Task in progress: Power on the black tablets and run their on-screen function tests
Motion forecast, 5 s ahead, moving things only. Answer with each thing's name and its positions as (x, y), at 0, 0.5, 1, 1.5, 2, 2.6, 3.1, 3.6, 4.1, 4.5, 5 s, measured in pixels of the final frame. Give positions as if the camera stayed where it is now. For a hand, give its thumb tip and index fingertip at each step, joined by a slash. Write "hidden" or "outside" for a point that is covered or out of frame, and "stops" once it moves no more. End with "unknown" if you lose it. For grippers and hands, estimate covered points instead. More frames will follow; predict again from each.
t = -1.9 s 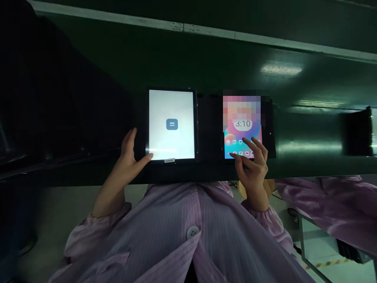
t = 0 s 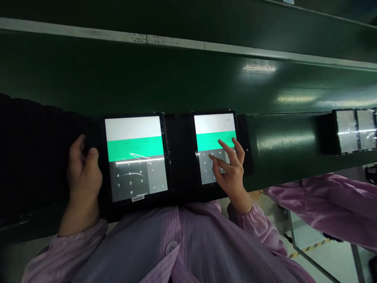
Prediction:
left hand: (98, 149)/(76, 132) (97, 150)/(76, 134) (96, 150)/(72, 133) (98, 148)/(85, 134) (108, 152)/(106, 137) (118, 160)/(108, 139) (110, 158)/(108, 140) (107, 159)/(106, 142) (109, 135)/(105, 123) (108, 134)/(101, 124) (107, 139)/(101, 124)
right hand: (216, 159)/(206, 158) (236, 145)/(228, 141) (235, 144)/(227, 139) (175, 151)/(168, 148) (156, 148)/(153, 149) (132, 168)/(128, 164) (153, 149)/(148, 147) (195, 140)/(188, 137) (223, 136)/(215, 130) (225, 151)/(215, 151) (205, 165)/(197, 163)

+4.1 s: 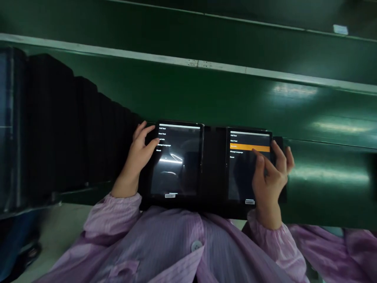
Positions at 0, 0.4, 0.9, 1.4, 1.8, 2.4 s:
right hand: (258, 157)/(249, 150) (258, 172)/(246, 170) (235, 181)/(225, 177) (251, 172)/(242, 172) (251, 154)/(245, 146) (258, 157)/(250, 151)

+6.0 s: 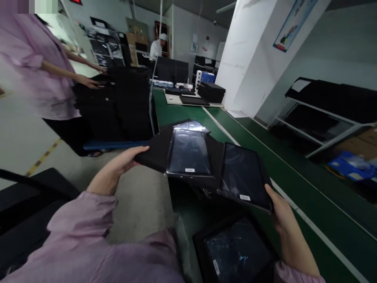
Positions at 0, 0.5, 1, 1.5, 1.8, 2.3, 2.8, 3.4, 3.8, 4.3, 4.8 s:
black tablet with white label: (189, 152) (281, 273) (261, 279) (239, 270) (242, 282) outside (248, 268) stops
black tablet with white label: (244, 175) (282, 258) outside outside outside outside outside outside stops
black foam tray: (214, 161) (238, 256) outside outside stops
left hand: (150, 147)/(151, 150) (216, 252)/(215, 238) (221, 233)/(216, 222) (271, 265)/(265, 233) (273, 275)/(273, 259) (279, 281)/(279, 274) outside/(281, 274) (211, 266)/(250, 278) (221, 277)/outside (249, 249)/(252, 239) (221, 253)/(229, 228)

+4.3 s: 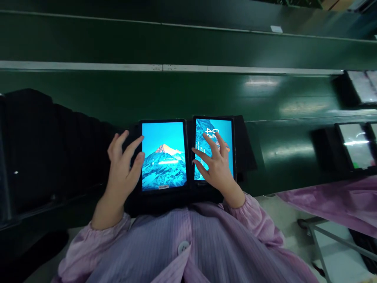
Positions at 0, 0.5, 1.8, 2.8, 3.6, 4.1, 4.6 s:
left hand: (141, 151)/(143, 138) (144, 175)/(133, 153) (143, 174)/(130, 154) (142, 181)/(132, 156) (145, 183)/(132, 154) (142, 176)/(132, 150) (132, 153)/(135, 147)
right hand: (195, 159)/(192, 151) (240, 161)/(231, 162) (217, 177)/(210, 177) (217, 174)/(207, 170) (210, 175)/(203, 174) (233, 154)/(224, 153) (231, 145)/(224, 144)

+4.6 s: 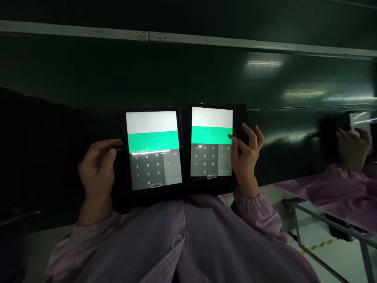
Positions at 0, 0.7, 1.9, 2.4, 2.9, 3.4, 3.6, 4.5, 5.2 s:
left hand: (115, 149)/(119, 142) (114, 149)/(116, 143) (114, 147)/(118, 141) (123, 148)/(123, 134) (131, 153)/(125, 131) (134, 153)/(124, 130) (132, 153)/(122, 130) (123, 140)/(123, 127) (122, 124)/(121, 115)
right hand: (232, 139)/(223, 137) (205, 152)/(197, 150) (223, 137)/(213, 135) (169, 142)/(165, 142) (166, 147)/(160, 145) (174, 142)/(168, 141) (168, 143)/(162, 142) (210, 128)/(204, 123) (214, 148)/(204, 151)

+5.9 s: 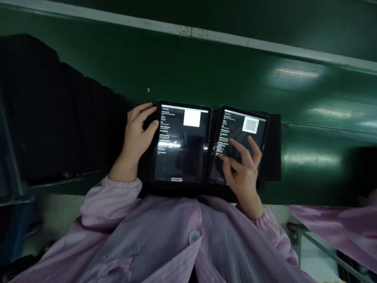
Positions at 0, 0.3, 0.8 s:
right hand: (226, 157)/(219, 157) (240, 156)/(229, 156) (244, 155)/(234, 152)

